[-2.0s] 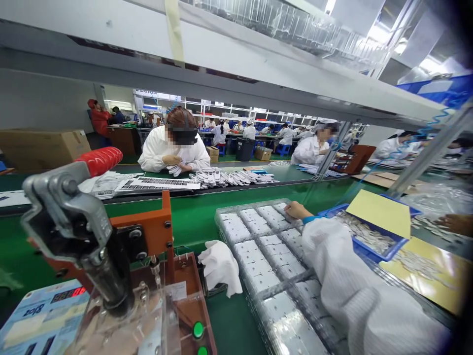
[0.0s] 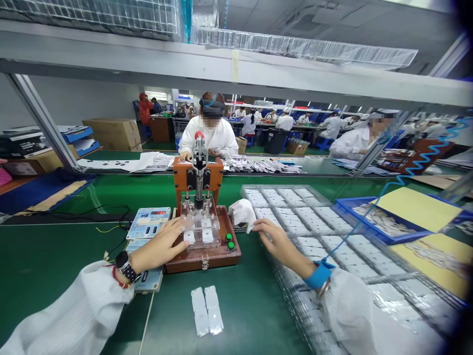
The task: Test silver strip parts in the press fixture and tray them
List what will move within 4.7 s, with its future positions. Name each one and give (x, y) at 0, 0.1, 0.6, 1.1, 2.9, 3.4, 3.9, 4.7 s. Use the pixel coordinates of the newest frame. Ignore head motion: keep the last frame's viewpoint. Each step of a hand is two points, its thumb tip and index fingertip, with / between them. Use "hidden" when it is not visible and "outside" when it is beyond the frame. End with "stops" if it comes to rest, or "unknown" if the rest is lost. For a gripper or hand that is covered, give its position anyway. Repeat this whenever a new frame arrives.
red-handled press lever: (199, 136) (199, 136) (199, 137) hidden (212, 191) (212, 191) (212, 191) (206, 196)
left hand: (189, 241)/(194, 223) (189, 241)/(195, 223) (190, 241)/(197, 226) (182, 235)/(190, 218) unknown
right hand: (262, 230)/(253, 232) (261, 225)/(252, 227) (206, 131)/(202, 139) unknown

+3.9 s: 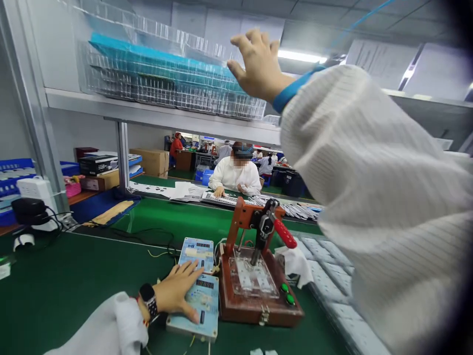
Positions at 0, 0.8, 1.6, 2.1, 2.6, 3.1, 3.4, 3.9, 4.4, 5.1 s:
red-handled press lever: (285, 234) (283, 239) (282, 240) (283, 241) (285, 242) (288, 243) (287, 243) (300, 204) (268, 185) (268, 185)
left hand: (205, 328)/(204, 269) outside outside outside outside outside outside outside outside outside
right hand: (228, 65)/(230, 49) (287, 238)/(273, 239) (288, 239)/(276, 238) (288, 238)/(276, 237) (289, 238)/(276, 236) (292, 251)/(280, 230) (290, 250)/(280, 230) (301, 200)/(283, 201) (305, 219)/(301, 221) (253, 289)/(241, 277)

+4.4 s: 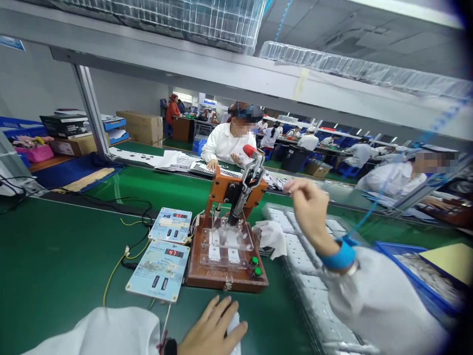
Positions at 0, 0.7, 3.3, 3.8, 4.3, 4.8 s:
silver strip part: (234, 330) (235, 340) (234, 251) stops
right hand: (289, 193)/(284, 195) (220, 260)/(211, 248) (340, 229)/(343, 229) (345, 235)/(349, 235) (341, 220)/(329, 218) (254, 140)/(246, 155)

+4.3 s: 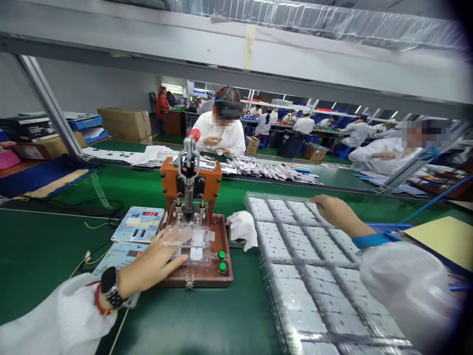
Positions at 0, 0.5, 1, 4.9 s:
red-handled press lever: (194, 135) (194, 135) (180, 165) (183, 222)
left hand: (186, 254)/(193, 241) (188, 272)/(197, 244) (135, 268)/(146, 226) (108, 286)/(139, 244)
right hand: (319, 204)/(308, 202) (194, 122)/(194, 142) (167, 162)/(159, 131) (180, 222)/(160, 224)

